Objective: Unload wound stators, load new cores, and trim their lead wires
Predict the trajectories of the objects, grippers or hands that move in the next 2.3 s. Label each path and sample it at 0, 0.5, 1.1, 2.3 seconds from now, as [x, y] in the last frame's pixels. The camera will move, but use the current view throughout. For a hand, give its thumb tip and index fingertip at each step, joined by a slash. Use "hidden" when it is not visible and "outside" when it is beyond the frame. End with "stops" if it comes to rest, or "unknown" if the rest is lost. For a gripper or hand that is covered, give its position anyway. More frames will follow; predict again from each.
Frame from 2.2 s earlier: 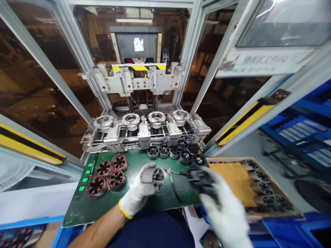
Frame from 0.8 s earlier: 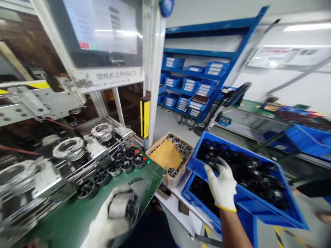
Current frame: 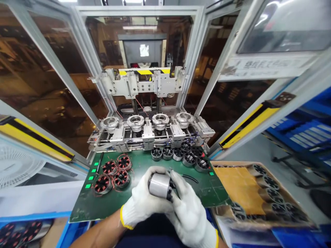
silver stator core: [160, 185] [147, 182] [109, 145] [106, 112]
black plastic insulator cap: [150, 183] [137, 184] hidden hidden
black pronged insulator cap: [171, 189] [156, 179] hidden [104, 106]
left hand: [170, 208]/[162, 174] [152, 192]/[149, 170] [117, 200]/[97, 173] [117, 194]/[115, 196]
right hand: [168, 207]/[168, 187] [155, 187]/[152, 167] [114, 145]/[109, 138] [105, 119]/[106, 113]

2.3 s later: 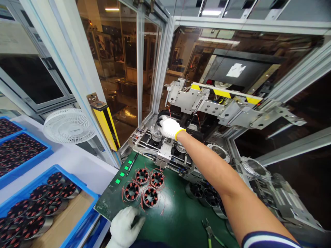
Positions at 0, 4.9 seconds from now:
right hand: [159, 128]/[161, 122] outside

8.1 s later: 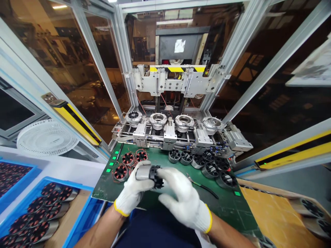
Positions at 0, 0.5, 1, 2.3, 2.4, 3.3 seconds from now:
silver stator core: [145, 173] [141, 177] [142, 178] [138, 187] stops
black pronged insulator cap: [157, 177] [154, 181] [156, 180] [152, 188] [148, 190] [149, 195]
left hand: [153, 184]/[149, 163] [151, 190]/[149, 165] [149, 195]/[146, 165] [151, 207]/[144, 172] unknown
right hand: [164, 195]/[163, 169] [161, 191]/[149, 172] [156, 192]/[158, 163] [158, 177]/[154, 155] [155, 180]/[153, 166] [158, 191]/[150, 185]

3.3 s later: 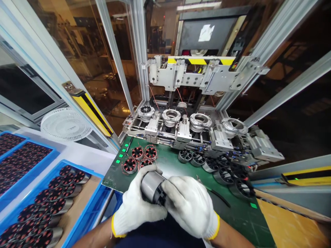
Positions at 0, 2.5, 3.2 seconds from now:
silver stator core: [152, 186] [142, 175] [173, 141]
black pronged insulator cap: [161, 196] [154, 175] hidden
left hand: [157, 208]/[155, 169] [149, 185]/[139, 161] [156, 192]/[150, 167]
right hand: [172, 194]/[164, 186] [160, 193]/[161, 170] [177, 144]/[173, 135]

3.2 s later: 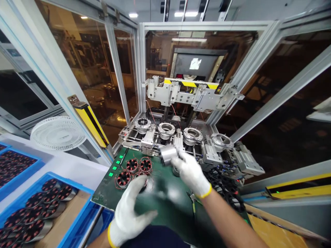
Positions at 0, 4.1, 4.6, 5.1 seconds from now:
silver stator core: [168, 154] [167, 129] stops
silver stator core: hidden [182, 214] [187, 204] [173, 208]
left hand: [151, 208]/[145, 180] [184, 199]/[184, 197] [186, 211]/[187, 187] outside/[177, 188]
right hand: [172, 157]/[168, 149] outside unknown

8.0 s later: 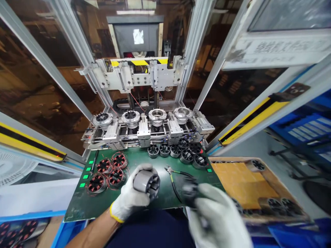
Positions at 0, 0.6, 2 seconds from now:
silver stator core: [145, 183] [132, 188] [133, 184]
black pronged insulator cap: [190, 192] [142, 189] [138, 171]
left hand: [148, 203]/[148, 168] [142, 211]/[136, 173] [140, 211]/[134, 165]
right hand: [185, 208]/[184, 202] [146, 204]/[137, 204] [138, 198]/[139, 169]

